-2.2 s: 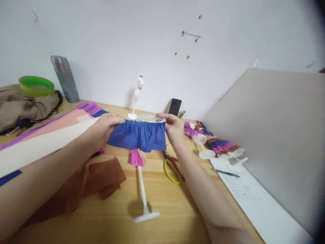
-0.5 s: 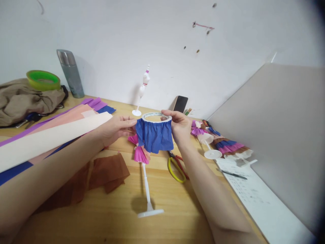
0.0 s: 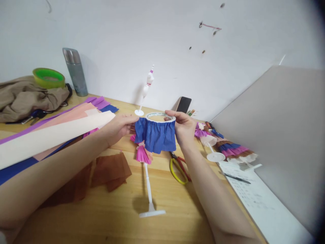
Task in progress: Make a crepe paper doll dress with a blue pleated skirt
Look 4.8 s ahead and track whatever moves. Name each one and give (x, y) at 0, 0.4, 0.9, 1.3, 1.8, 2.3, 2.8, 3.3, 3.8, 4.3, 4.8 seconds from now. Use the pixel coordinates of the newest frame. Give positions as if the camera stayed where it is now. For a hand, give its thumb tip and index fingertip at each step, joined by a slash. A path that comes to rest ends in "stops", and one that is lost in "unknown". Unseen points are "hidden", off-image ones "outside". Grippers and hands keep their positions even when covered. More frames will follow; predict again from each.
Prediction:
blue pleated crepe paper skirt: (156, 136) (155, 136) (150, 132) (147, 133) (149, 133) (151, 138) (152, 142) (159, 173) (164, 177) (164, 184) (164, 184)
thin white tape roll: (160, 118) (159, 118) (163, 114) (165, 114) (168, 115) (173, 121) (162, 126) (164, 141) stops
mini mannequin with pink and peach paper bodice: (144, 157) (144, 157) (144, 157) (144, 157) (144, 157) (144, 157) (144, 157) (144, 157) (144, 157) (144, 147) (145, 143)
left hand: (143, 120)/(141, 125) (144, 124)/(142, 127) (139, 122)/(133, 123) unknown
right hand: (165, 118)/(167, 114) (164, 118)/(166, 114) (168, 118)/(168, 112) (175, 120)/(169, 113) (177, 121)/(169, 114) (180, 125)/(171, 119) (174, 131)/(169, 126) (175, 150)/(169, 147) (165, 144)/(160, 145) (139, 145)/(151, 153) (142, 137)/(153, 144)

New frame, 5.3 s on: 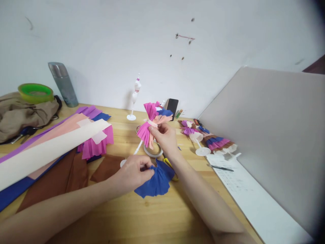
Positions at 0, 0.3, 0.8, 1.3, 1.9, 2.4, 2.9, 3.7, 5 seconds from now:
blue pleated crepe paper skirt: (156, 180) (154, 171) (146, 165) (144, 163) (143, 162) (153, 172) (144, 167) (138, 159) (145, 175)
mini mannequin with pink and peach paper bodice: (150, 132) (155, 130) (155, 130) (155, 131) (157, 130) (152, 133) (158, 129) (159, 128) (128, 140)
small folded brown crepe paper piece: (108, 168) (110, 167) (115, 175) (115, 176) (115, 176) (115, 176) (115, 176) (114, 178) (113, 198)
left hand: (153, 173)/(150, 175) (148, 160)/(145, 164) (141, 152)/(138, 156) (139, 151)/(137, 154) (137, 150)/(138, 153) (148, 162)/(150, 168) (142, 155)/(140, 163) (132, 143)/(129, 147) (142, 162)/(140, 167)
right hand: (150, 126)/(154, 130) (155, 125)/(158, 129) (154, 125)/(157, 131) (154, 126)/(156, 130) (156, 125)/(158, 130) (149, 128)/(152, 133) (156, 125)/(157, 130) (158, 123)/(161, 132) (127, 140)/(135, 144)

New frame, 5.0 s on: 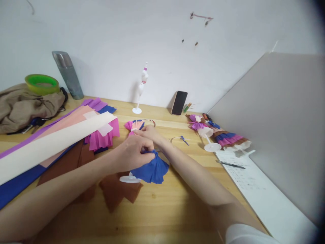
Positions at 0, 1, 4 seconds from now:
blue pleated crepe paper skirt: (152, 169) (143, 166) hidden
scissors with yellow and red handles: hidden (176, 155) (174, 168)
left hand: (150, 155)/(147, 160) (137, 153)/(133, 158) unknown
right hand: (133, 133)/(141, 138) (176, 158)/(172, 151) (175, 159)/(170, 161)

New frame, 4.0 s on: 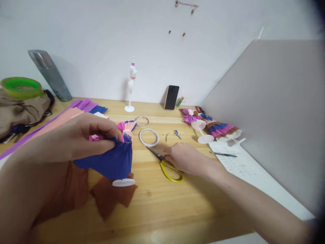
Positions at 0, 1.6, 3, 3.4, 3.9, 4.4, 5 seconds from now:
blue pleated crepe paper skirt: hidden (160, 154) (131, 180) (126, 162) (130, 162) (131, 159) (129, 165)
scissors with yellow and red handles: (167, 165) (163, 172) stops
right hand: (168, 155)/(164, 157) (166, 147)/(172, 154) (123, 160)/(126, 159) (121, 151)/(129, 152) (126, 151)/(134, 151) (128, 149)/(136, 149) (120, 152)/(129, 152)

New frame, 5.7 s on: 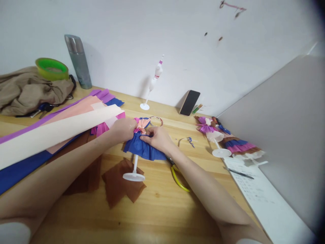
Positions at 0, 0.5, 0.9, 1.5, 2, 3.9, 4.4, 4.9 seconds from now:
left hand: (135, 129)/(132, 132) (135, 131)/(133, 133) (135, 131)/(133, 130) (134, 129)/(133, 130) (137, 129)/(133, 129) (133, 144)/(132, 149) unknown
right hand: (141, 137)/(148, 139) (139, 136)/(146, 138) (141, 131)/(148, 135) (140, 131)/(145, 134) stops

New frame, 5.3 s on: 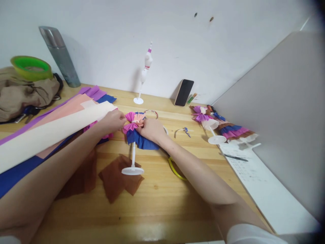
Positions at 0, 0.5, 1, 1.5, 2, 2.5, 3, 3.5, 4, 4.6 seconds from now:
blue pleated crepe paper skirt: (142, 140) (144, 141) (150, 135) (153, 135) (148, 139) (144, 139) (147, 136) (146, 137) (145, 137) (140, 138)
mini mannequin with pink and peach paper bodice: (134, 127) (136, 127) (147, 120) (147, 118) (143, 119) (142, 118) (142, 119) (142, 119) (140, 119) (139, 119)
left hand: (124, 123)/(121, 127) (141, 126)/(136, 131) (144, 116)/(147, 117) (151, 118)/(153, 113) (149, 114)/(152, 114) (146, 115)/(149, 116) (145, 114)/(150, 115) (145, 115)/(148, 118) (145, 116)/(149, 119) (142, 118)/(147, 117)
right hand: (136, 124)/(141, 128) (139, 125)/(142, 128) (147, 118)/(149, 124) (148, 116)/(155, 124) (142, 120)/(156, 126) (143, 124)/(152, 129) (148, 122)/(156, 128) (147, 121)/(157, 130) (145, 124)/(154, 131) (141, 129)/(148, 135)

